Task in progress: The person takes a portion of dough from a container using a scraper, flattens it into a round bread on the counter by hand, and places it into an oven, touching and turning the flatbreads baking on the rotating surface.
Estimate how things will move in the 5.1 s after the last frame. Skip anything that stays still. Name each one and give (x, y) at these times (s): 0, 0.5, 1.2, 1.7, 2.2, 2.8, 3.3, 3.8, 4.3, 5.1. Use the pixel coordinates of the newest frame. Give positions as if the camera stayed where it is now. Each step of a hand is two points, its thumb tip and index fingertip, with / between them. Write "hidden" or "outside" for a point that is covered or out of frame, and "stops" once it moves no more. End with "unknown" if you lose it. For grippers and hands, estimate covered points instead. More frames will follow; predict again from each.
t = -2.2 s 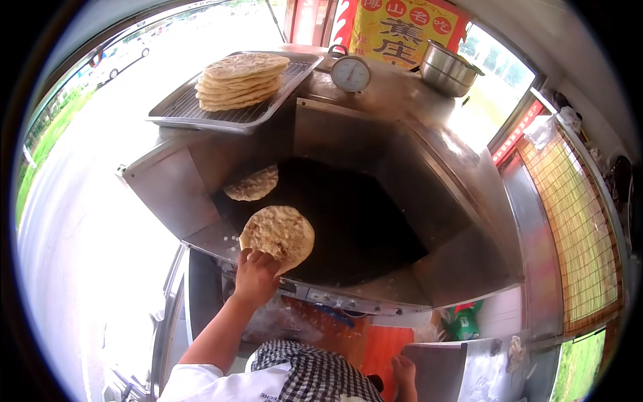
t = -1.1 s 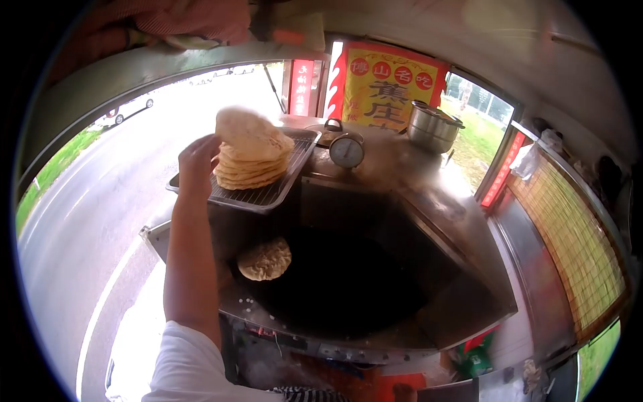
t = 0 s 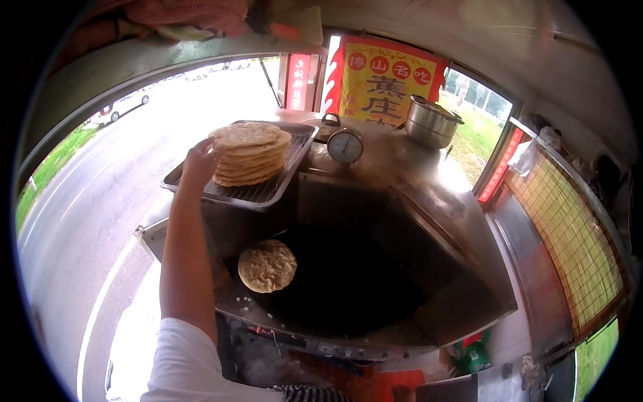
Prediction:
round baked flatbread: (267, 266) (267, 266) (267, 266) (267, 266) (267, 266) (333, 306) (314, 302) (321, 304) stops
left hand: (222, 144)/(212, 140) (228, 145)/(221, 142) (262, 297)/(258, 286) (270, 312)/(263, 301) (290, 316)/(281, 305) (308, 306)/(295, 295) (304, 307)/(295, 288) (276, 302)/(273, 286) (266, 330)/(259, 316) (280, 332)/(274, 319)
right hand: (394, 384)/(395, 385) (394, 389)/(396, 387) (405, 394)/(405, 400) (412, 401)/outside outside outside outside outside outside outside

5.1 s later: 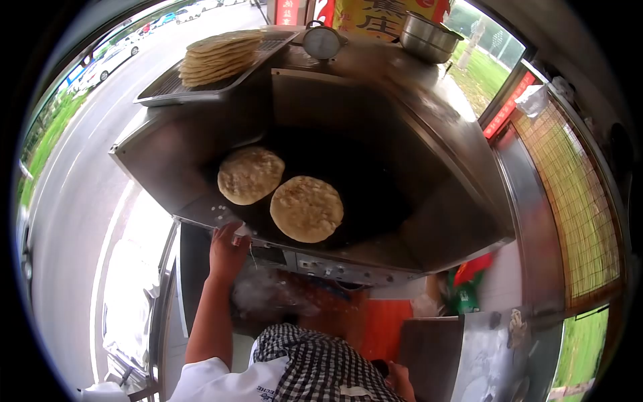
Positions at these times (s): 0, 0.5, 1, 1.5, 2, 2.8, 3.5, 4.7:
round baked flatbread: (306, 209) (318, 208) (328, 211) (329, 223) (342, 211) (358, 207) (371, 203) (392, 185)
left hand: (246, 238)/(241, 223) (295, 217)/(293, 199) (310, 214)/(311, 199) (333, 219)/(329, 205) (342, 218)/(354, 205) (350, 209)/(353, 200) (359, 205)/(363, 195) (297, 217)/(294, 203)

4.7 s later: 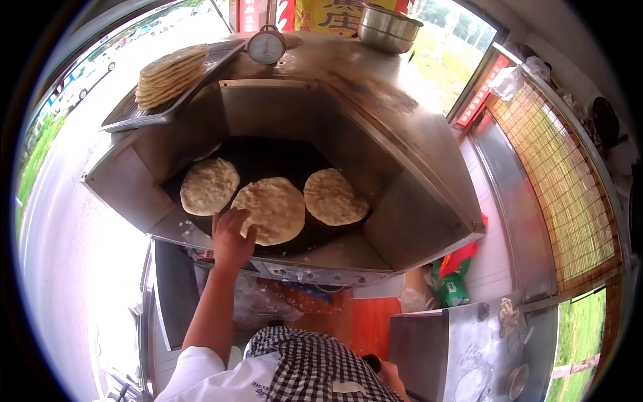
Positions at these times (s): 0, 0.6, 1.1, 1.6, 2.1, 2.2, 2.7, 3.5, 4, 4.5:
round baked flatbread: (268, 211) (278, 210) (283, 213) (267, 209) stops
round baked flatbread: (209, 186) (209, 186) (209, 186) (213, 199) (214, 204) (213, 204) (219, 205) (228, 211) (237, 212) (237, 209)
left hand: (252, 227)/(248, 214) (296, 232)/(301, 208) (281, 229)/(276, 206) (245, 229)/(235, 211) (221, 224)/(210, 209) (225, 221)/(214, 206) (245, 223)/(242, 205) (232, 217)/(232, 198) (243, 214)/(241, 198) (244, 215)/(245, 200)
right hand: (376, 360)/(375, 363) (374, 367)/(372, 369) stops

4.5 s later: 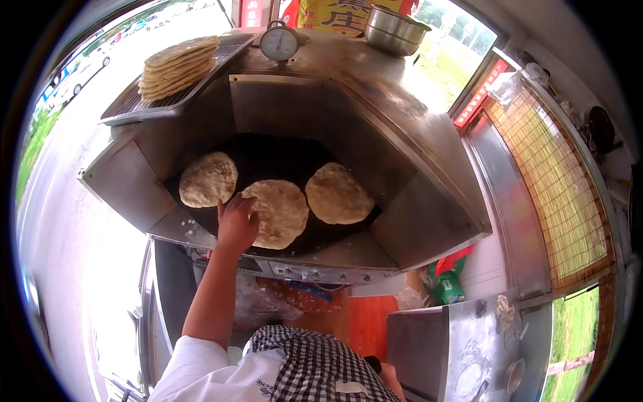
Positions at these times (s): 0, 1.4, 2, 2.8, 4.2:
round baked flatbread: (208, 180) (208, 180) (222, 196) (244, 207) (290, 212)
left hand: (253, 214)/(254, 199) (192, 218)/(192, 213) (229, 226)/(227, 214) (224, 214)/(216, 202) (222, 214)/(218, 204)

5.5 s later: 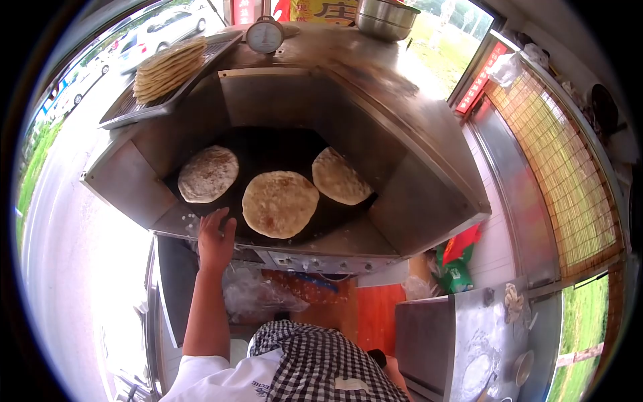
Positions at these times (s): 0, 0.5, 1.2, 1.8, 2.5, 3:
left hand: (231, 220)/(226, 210) (250, 231)/(244, 219) (274, 252)/(267, 238) (252, 221)/(247, 208) (262, 214)/(261, 200) (286, 230)/(290, 216)
right hand: (376, 353)/(374, 357) (378, 354)/(377, 355) (394, 350)/(392, 353) (387, 336)/(385, 339) (376, 346)/(375, 349) (369, 364)/(365, 367)

